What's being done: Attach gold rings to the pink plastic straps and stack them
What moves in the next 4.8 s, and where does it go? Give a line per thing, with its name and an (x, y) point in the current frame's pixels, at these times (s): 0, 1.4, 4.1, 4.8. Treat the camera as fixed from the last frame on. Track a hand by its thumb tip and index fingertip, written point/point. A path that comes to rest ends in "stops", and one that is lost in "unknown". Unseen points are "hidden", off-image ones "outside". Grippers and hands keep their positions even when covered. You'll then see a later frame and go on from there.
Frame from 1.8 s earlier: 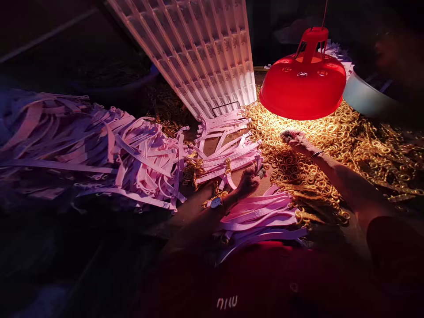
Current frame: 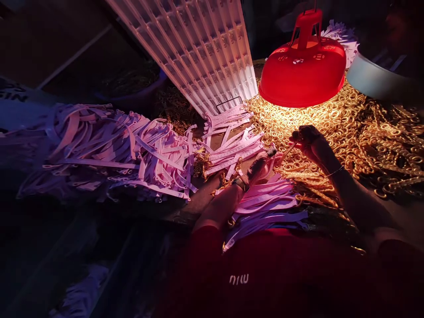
pink plastic strap: hidden hidden (249, 146) (257, 166)
left hand: (278, 147)/(281, 149) (286, 148)/(279, 157) (261, 144)/(254, 141) (273, 166)/(269, 167)
right hand: (299, 128)/(300, 132) (279, 157)/(282, 151) (370, 144)/(372, 128) (275, 152)/(272, 146)

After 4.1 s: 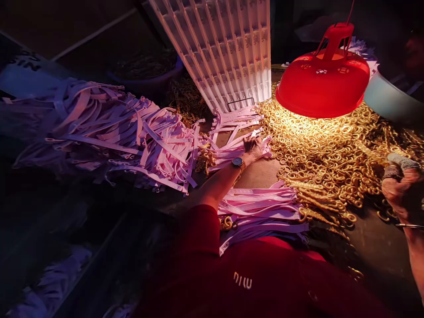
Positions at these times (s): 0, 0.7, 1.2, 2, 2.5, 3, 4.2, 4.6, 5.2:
pink plastic strap: (255, 148) (262, 170) (244, 178) (265, 166) (270, 161) (270, 166) (268, 170) (270, 181) (276, 208)
gold ring: hidden hidden (288, 131) (286, 161) (281, 162) (277, 165) (282, 161) (283, 160) (292, 199)
left hand: (268, 148)/(261, 144) (278, 172)/(274, 173) (272, 162)/(274, 160) (288, 163)/(287, 159) (281, 164)/(281, 166) (276, 168)/(280, 168) (286, 159)/(282, 162) unknown
right hand: (381, 165)/(384, 149) (282, 158)/(279, 152) (293, 136)/(287, 135) (287, 161)/(284, 156) (283, 157)/(283, 158) (282, 162)/(285, 164) (287, 152)/(285, 158) (284, 149)/(290, 155) (288, 206)/(292, 194)

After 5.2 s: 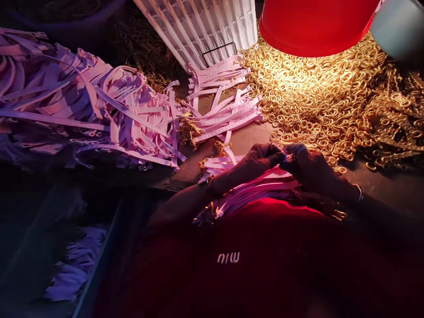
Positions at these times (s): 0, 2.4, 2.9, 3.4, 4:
pink plastic strap: hidden (270, 118) (234, 145) (233, 147) (267, 117)
gold ring: hidden hidden (287, 87) (292, 90) (280, 122)
left hand: (292, 156)/(281, 163) (271, 127)/(266, 125) (268, 124)/(263, 129) (267, 127)/(264, 129) (273, 127)/(273, 130)
right hand: (281, 166)/(285, 154) (279, 118)/(277, 114) (284, 91)/(283, 84) (291, 96)/(288, 90) (283, 121)/(280, 115)

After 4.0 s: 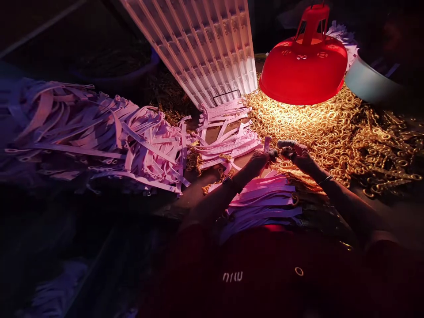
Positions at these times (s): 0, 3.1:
right hand: (280, 152)/(278, 146) (277, 135)/(282, 143)

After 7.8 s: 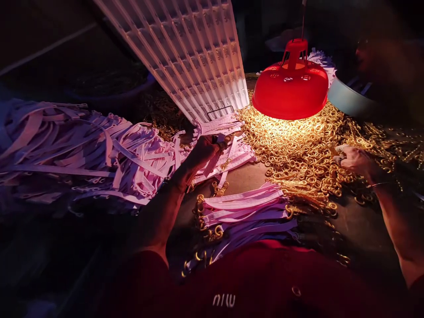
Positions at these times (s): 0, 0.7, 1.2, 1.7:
pink plastic strap: (212, 162) (230, 182) (231, 184) (253, 169)
gold ring: hidden hidden (275, 135) (269, 163)
left hand: (230, 142)/(225, 148) (258, 164)/(256, 165) (262, 164)/(257, 165) (269, 162)/(267, 164)
right hand: (332, 157)/(334, 155) (275, 135)/(268, 134) (274, 135)/(276, 140) (270, 154)/(273, 163)

